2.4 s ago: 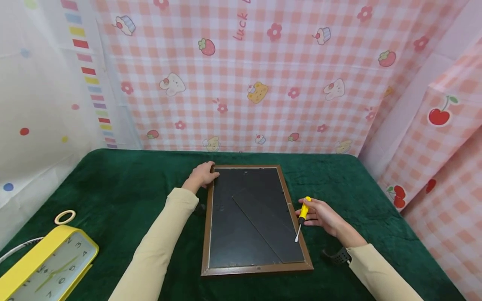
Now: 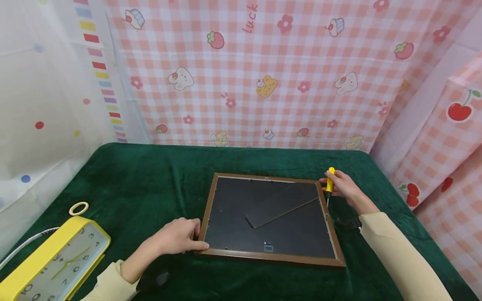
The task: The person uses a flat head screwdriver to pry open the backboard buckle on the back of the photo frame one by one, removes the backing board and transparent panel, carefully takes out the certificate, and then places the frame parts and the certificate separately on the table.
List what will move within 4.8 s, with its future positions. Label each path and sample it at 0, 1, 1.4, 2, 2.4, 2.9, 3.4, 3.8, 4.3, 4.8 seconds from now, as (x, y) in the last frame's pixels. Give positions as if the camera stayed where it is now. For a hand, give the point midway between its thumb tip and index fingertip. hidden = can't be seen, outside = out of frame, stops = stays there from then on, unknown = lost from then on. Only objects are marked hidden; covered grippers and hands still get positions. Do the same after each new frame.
yellow-handled flat head screwdriver: (329, 186) (325, 170) (279, 181) (250, 194) (249, 195) (246, 196) (244, 197) stops
left hand: (205, 239) (212, 189) (215, 182) stops
right hand: (322, 171) (318, 153) (285, 170) (259, 184) (256, 186) (254, 188) (252, 190) stops

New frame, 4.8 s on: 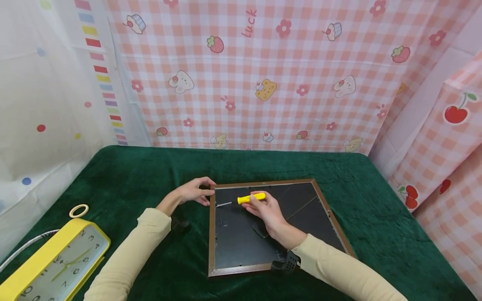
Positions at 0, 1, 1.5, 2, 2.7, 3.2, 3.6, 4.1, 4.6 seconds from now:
yellow-handled flat head screwdriver: (242, 200) (242, 201) (242, 200) (241, 200) (230, 195) (218, 186) (216, 182) (242, 192) (249, 221)
right hand: (249, 193) (249, 195) (250, 195) (247, 193) (231, 190) (215, 185) (213, 183) (243, 184) (254, 211)

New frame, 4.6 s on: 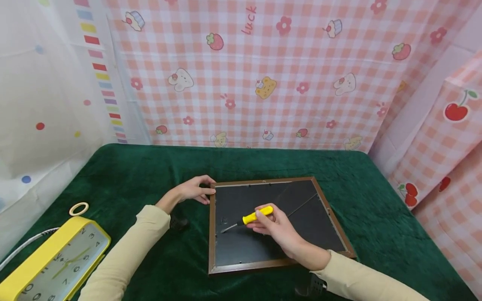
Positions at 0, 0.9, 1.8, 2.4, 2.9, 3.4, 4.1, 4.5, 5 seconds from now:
yellow-handled flat head screwdriver: (249, 219) (246, 228) (244, 226) (236, 225) (225, 219) (216, 214) (210, 213) (228, 210) (299, 199)
right hand: (253, 209) (252, 216) (246, 218) (234, 220) (221, 215) (211, 217) (206, 216) (224, 206) (296, 185)

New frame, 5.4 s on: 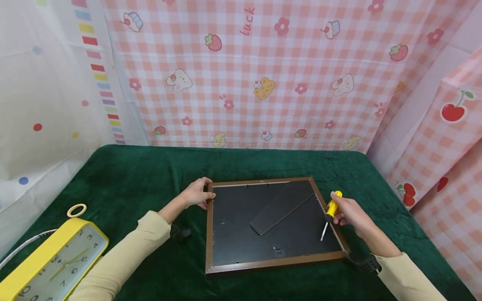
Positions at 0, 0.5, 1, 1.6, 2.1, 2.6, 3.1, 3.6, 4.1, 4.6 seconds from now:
brown wooden photo frame with black backing: (270, 222) (267, 219) (267, 219) (257, 212) (263, 219) (268, 223) stops
yellow-handled flat head screwdriver: (331, 212) (352, 236) (352, 239) (338, 213) (330, 196) (322, 184) (309, 177) (310, 170) (274, 183) (257, 196)
left hand: (215, 186) (212, 184) (210, 184) (201, 193) (204, 216) (211, 240) (219, 255) (224, 232) (227, 242) (230, 264)
right hand: (324, 199) (340, 218) (339, 220) (330, 197) (325, 182) (314, 172) (300, 166) (301, 159) (278, 173) (262, 187)

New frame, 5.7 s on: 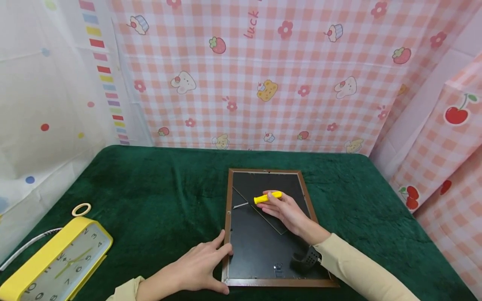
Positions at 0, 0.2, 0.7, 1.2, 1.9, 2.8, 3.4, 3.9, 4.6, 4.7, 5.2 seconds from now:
yellow-handled flat head screwdriver: (259, 200) (258, 200) (258, 199) (254, 197) (241, 196) (256, 195) (241, 188) (230, 185) (245, 190) (251, 191) (254, 211)
right hand: (263, 192) (262, 192) (261, 192) (256, 190) (238, 193) (257, 188) (238, 184) (226, 185) (243, 184) (248, 186) (255, 204)

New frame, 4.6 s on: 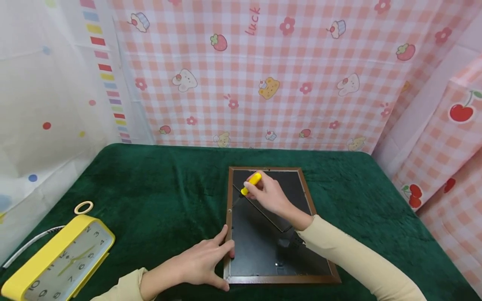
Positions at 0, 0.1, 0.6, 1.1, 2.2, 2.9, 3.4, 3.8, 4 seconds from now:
yellow-handled flat head screwdriver: (247, 188) (253, 190) (256, 209) (260, 215) (254, 214) (244, 209) (254, 212) (258, 217) (255, 213)
right hand: (244, 182) (250, 184) (257, 203) (261, 207) (250, 211) (239, 205) (252, 207) (259, 206) (257, 205)

